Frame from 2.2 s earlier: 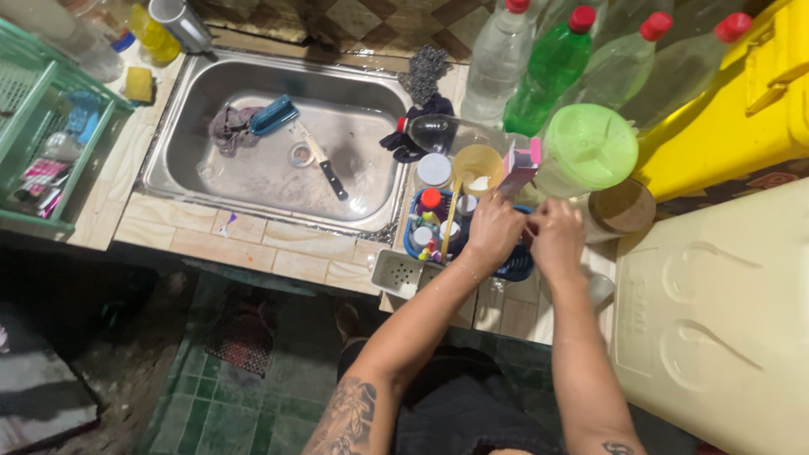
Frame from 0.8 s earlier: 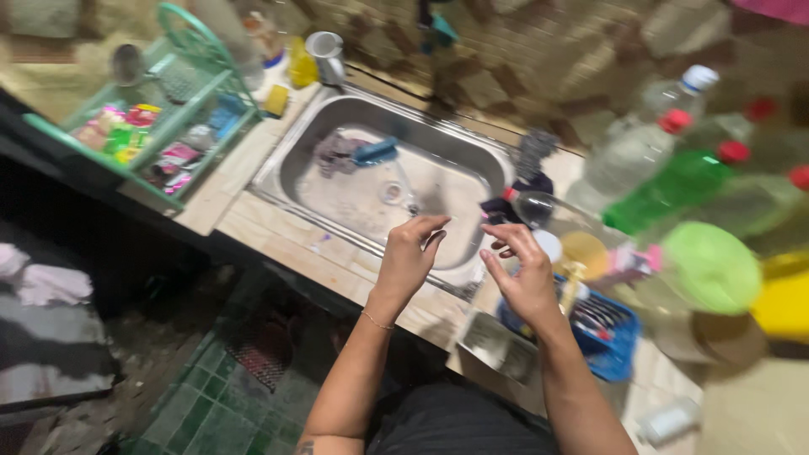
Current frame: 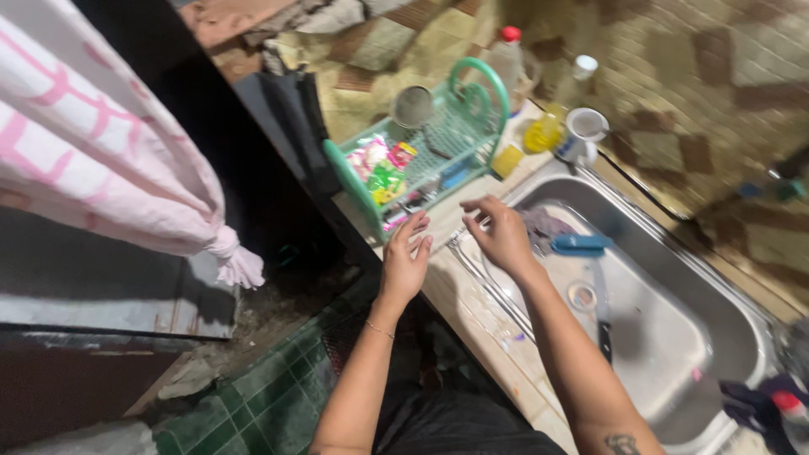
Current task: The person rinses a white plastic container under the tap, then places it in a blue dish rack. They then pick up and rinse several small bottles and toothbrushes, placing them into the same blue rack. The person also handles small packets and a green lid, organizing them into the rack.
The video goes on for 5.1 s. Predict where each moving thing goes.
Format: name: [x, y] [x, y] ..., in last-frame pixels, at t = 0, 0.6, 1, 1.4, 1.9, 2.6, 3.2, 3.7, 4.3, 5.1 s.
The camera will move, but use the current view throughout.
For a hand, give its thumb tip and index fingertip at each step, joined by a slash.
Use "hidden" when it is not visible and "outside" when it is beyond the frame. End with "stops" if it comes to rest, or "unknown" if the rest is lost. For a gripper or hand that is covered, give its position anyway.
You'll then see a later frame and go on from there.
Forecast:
red Closeup toothpaste sachet: [401, 155] [399, 164] [432, 153] [485, 205] [486, 244] [445, 344] [420, 309] [424, 258] [417, 265] hidden
left hand: [430, 239]/[423, 211] [424, 211]/[404, 177] [426, 205]/[396, 172] [476, 209]/[475, 206] [465, 258]/[465, 257] [428, 350]/[437, 354] [418, 322]/[420, 321] [425, 268]/[424, 256] [404, 302]/[396, 289] [436, 295]/[426, 270]
right hand: [465, 222]/[464, 208] [406, 163]/[408, 155] [454, 152]/[459, 149] [510, 182]/[505, 187] [502, 221]/[500, 222] [449, 355]/[450, 340] [432, 320]/[427, 322] [434, 257]/[433, 253] [413, 300]/[413, 291] [454, 279]/[451, 263]

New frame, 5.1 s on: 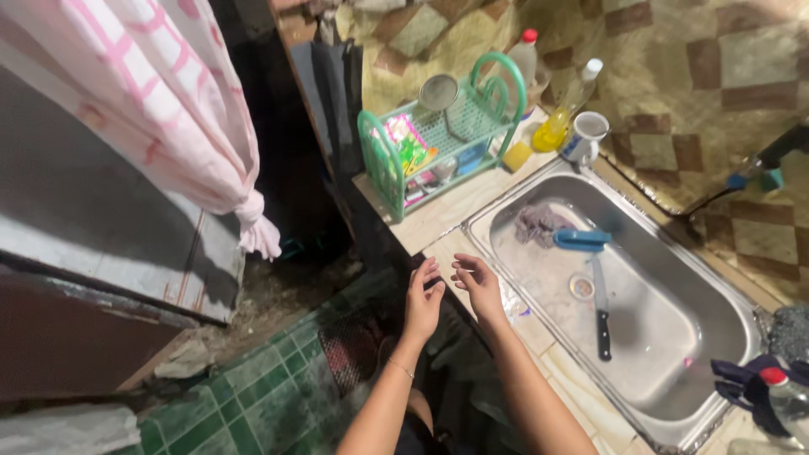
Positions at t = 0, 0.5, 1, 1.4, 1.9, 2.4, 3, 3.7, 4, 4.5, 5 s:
yellow clothespin: [422, 159] [422, 159] [407, 156] [472, 171] [634, 338] outside hidden hidden hidden hidden hidden
small orange plastic piece: [432, 152] [432, 152] [432, 152] [432, 152] [432, 152] [432, 152] [432, 152] [432, 152] [432, 152] [432, 152] [441, 166]
left hand: [442, 284]/[434, 259] [430, 218]/[416, 187] [433, 212]/[412, 176] [460, 203]/[441, 180] [608, 315]/[620, 321] outside outside outside [612, 363]/[607, 347] [461, 224]/[443, 199] [448, 209]/[424, 184]
right hand: [459, 271]/[457, 257] [442, 183]/[437, 177] [413, 164]/[412, 158] [483, 179]/[481, 172] [633, 349]/[643, 325] outside outside outside [654, 396]/[646, 365] [482, 197]/[476, 190] [431, 185]/[442, 167]

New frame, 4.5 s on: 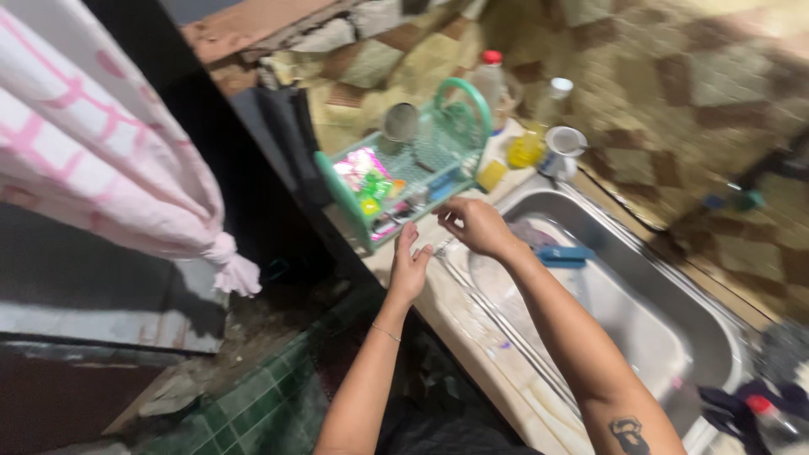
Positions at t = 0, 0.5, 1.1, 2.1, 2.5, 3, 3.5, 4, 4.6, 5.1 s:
small orange plastic piece: [398, 186] [403, 193] [403, 179] outside outside hidden hidden hidden hidden hidden
left hand: [430, 247]/[410, 223] [414, 234]/[389, 209] [418, 232]/[396, 204] outside outside outside [687, 411]/[700, 394] [473, 246]/[463, 218] [422, 213]/[368, 201] [406, 213]/[370, 208]
right hand: [443, 224]/[437, 216] [395, 210]/[406, 190] [402, 190]/[400, 178] outside outside outside outside [498, 254]/[496, 242] [388, 203]/[385, 177] [385, 209]/[389, 195]

